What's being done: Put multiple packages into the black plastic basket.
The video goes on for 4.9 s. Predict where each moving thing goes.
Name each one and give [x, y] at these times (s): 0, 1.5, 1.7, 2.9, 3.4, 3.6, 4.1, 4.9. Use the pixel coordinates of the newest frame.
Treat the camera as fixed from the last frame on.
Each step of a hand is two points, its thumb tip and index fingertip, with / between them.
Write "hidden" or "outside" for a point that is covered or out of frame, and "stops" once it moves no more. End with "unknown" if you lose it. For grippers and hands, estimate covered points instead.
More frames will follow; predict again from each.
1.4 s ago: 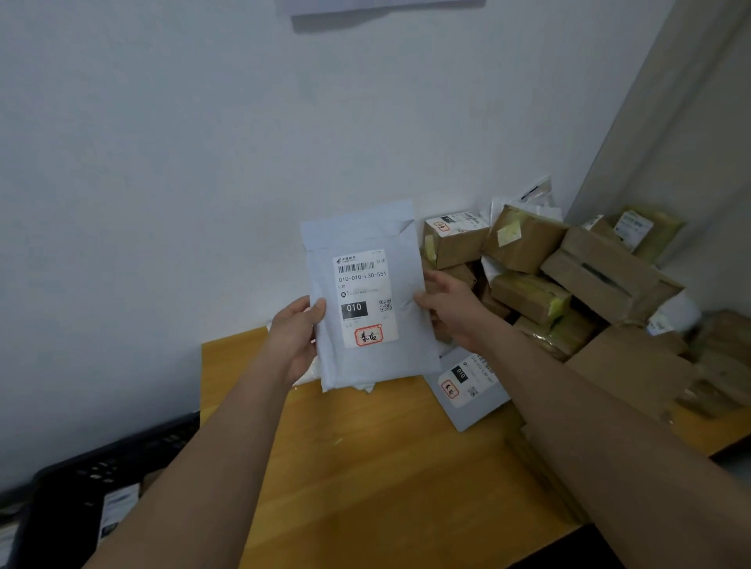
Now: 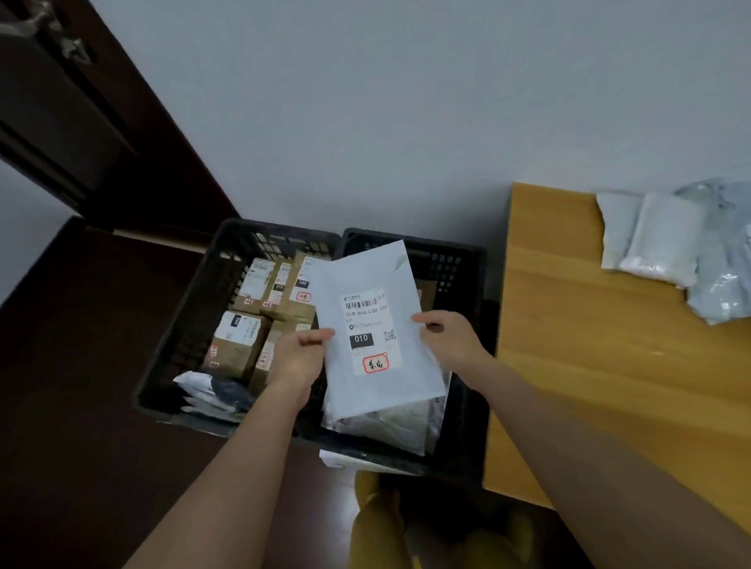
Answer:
large flat gray mailer: [375, 333] [413, 392] [423, 371] stops
crumpled gray plastic parcel: [722, 249] [722, 249] [722, 249] [722, 249] outside outside outside outside
left hand: [323, 348]/[334, 335] [377, 383]/[380, 343] [393, 352]/[398, 306] outside [745, 289]/[734, 234] outside/[740, 221] outside outside
right hand: [428, 332]/[414, 326] [421, 398]/[414, 345] [451, 369]/[446, 311] outside outside outside outside outside

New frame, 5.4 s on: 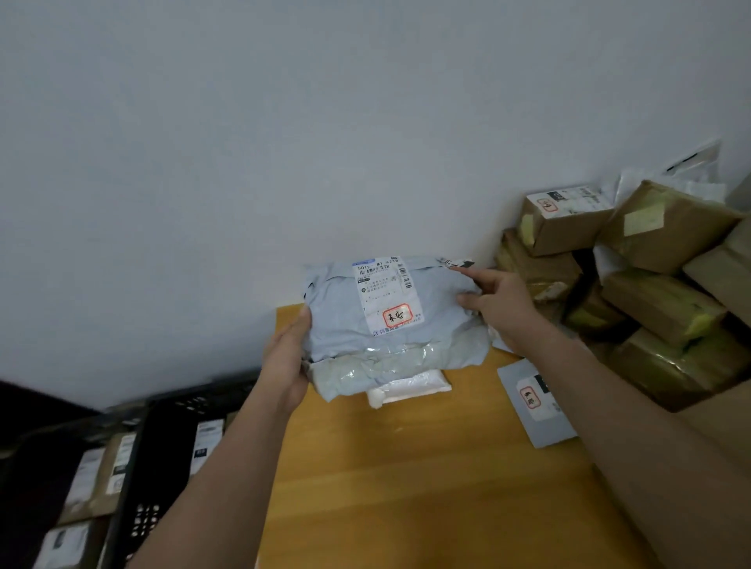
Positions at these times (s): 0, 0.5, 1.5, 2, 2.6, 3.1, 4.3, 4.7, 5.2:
crumpled gray plastic parcel: [393, 323] [254, 381] [198, 554] [214, 554] [210, 556] [198, 544] stops
small white padded pouch: [410, 388] [410, 388] [410, 388] [410, 388] [410, 388] [410, 388] [401, 372] [401, 376] [426, 310]
left hand: [314, 311]/[321, 318] [170, 382]/[183, 384] outside/[161, 563] outside/[212, 522] outside/[209, 524] [158, 522]/[161, 451] [383, 402]/[354, 361] [381, 385]/[367, 379] [372, 317]/[358, 313]
right hand: [455, 301]/[452, 267] [297, 363]/[286, 344] [236, 565]/[249, 531] outside/[229, 522] outside/[229, 521] [202, 507]/[180, 449] [445, 400]/[427, 347] [436, 412]/[420, 359] [428, 336]/[427, 325]

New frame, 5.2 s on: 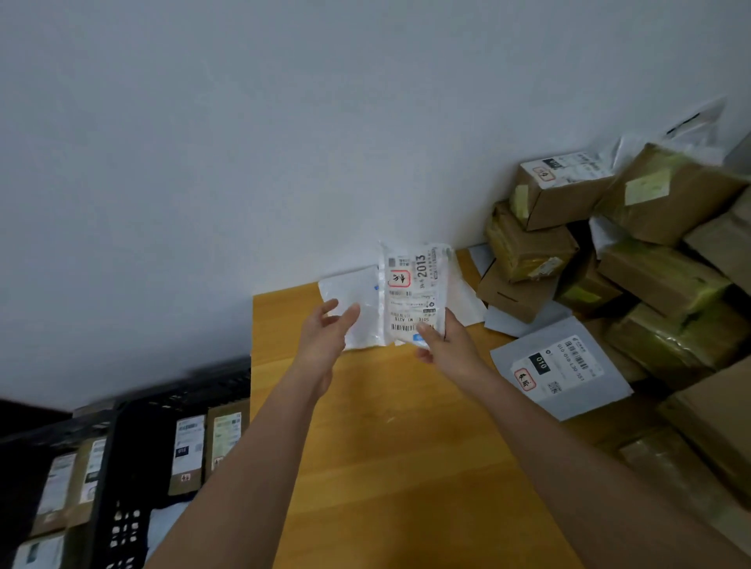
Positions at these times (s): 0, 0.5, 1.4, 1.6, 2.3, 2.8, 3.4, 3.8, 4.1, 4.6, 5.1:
small white padded pouch: [415, 293] [400, 290] [260, 391] [192, 441] [223, 482] [271, 414] [284, 418] stops
left hand: [357, 305]/[342, 301] [380, 326]/[382, 313] [188, 425]/[179, 419] [143, 485]/[141, 460] [178, 518]/[188, 500] [220, 496]/[230, 463] [228, 494]/[233, 461] [187, 513]/[188, 469] [159, 492]/[153, 453] [266, 427]/[260, 381] [455, 408]/[446, 362]
right hand: [420, 323]/[418, 311] [412, 317]/[407, 307] [250, 405]/[272, 403] [172, 465]/[198, 462] [190, 520]/[201, 476] [255, 474]/[256, 455] [272, 452]/[278, 430] [229, 475]/[230, 439] [197, 469]/[190, 425] [335, 428]/[315, 380] [527, 429]/[525, 389]

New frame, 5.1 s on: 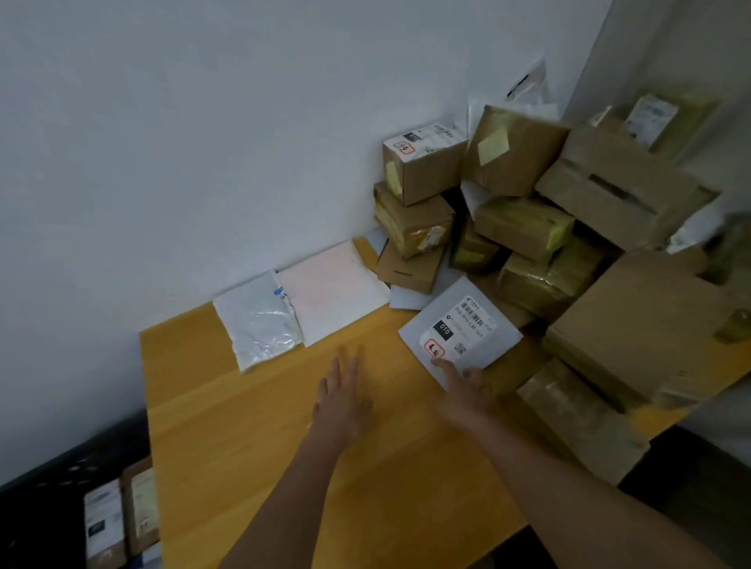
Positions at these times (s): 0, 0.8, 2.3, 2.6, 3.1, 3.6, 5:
small flat gray mailer: [460, 331] [417, 355] outside outside outside outside hidden
left hand: [369, 395]/[354, 352] [355, 359]/[346, 371] outside outside outside outside [247, 399]/[246, 343]
right hand: [441, 395]/[435, 358] [443, 383]/[441, 370] outside outside outside outside [326, 382]/[318, 325]

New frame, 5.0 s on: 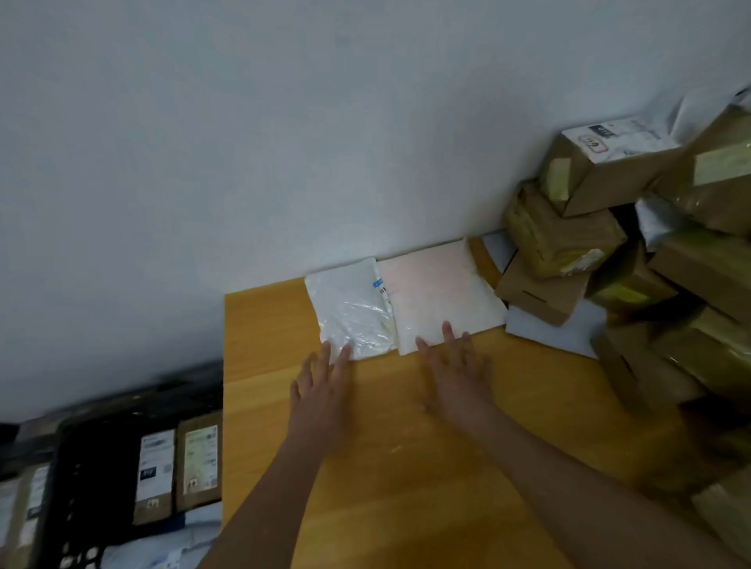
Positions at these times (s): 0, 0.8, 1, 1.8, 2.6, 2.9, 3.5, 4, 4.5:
glossy white plastic pouch: [351, 309] [358, 311] [354, 304] [395, 376] [340, 504] [221, 568] outside [170, 537] [238, 454]
left hand: [331, 399]/[343, 338] [356, 362]/[366, 353] [370, 356]/[369, 332] [345, 412]/[348, 377] [303, 543]/[300, 523] outside outside outside/[139, 556] [210, 505]/[219, 471]
right hand: [420, 402]/[421, 333] [429, 392]/[427, 330] [428, 336]/[440, 311] [428, 377]/[426, 340] [398, 499]/[387, 483] outside/[261, 541] outside [193, 555]/[194, 550] [227, 502]/[230, 463]

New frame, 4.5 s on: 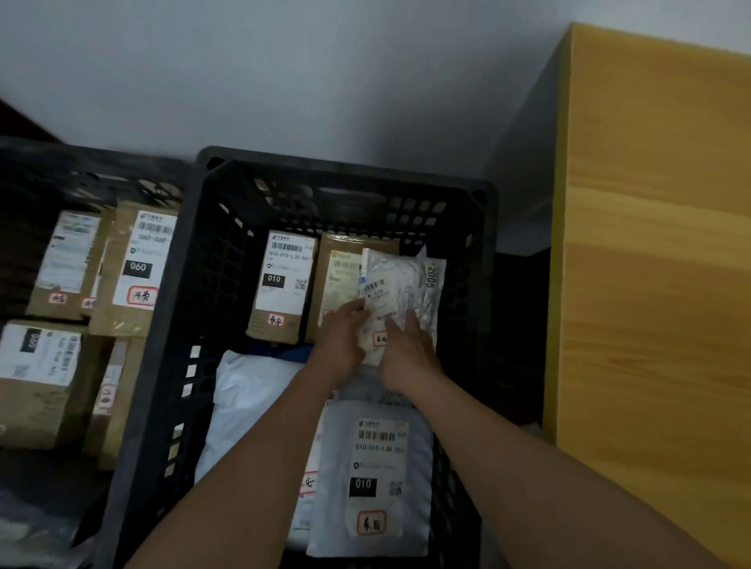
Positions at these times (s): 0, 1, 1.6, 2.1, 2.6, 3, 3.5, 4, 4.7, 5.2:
left hand: [349, 351]/[362, 316] [439, 348]/[401, 214] outside outside outside outside outside outside unknown
right hand: [387, 359]/[389, 312] [453, 405]/[553, 237] outside outside outside outside outside outside unknown

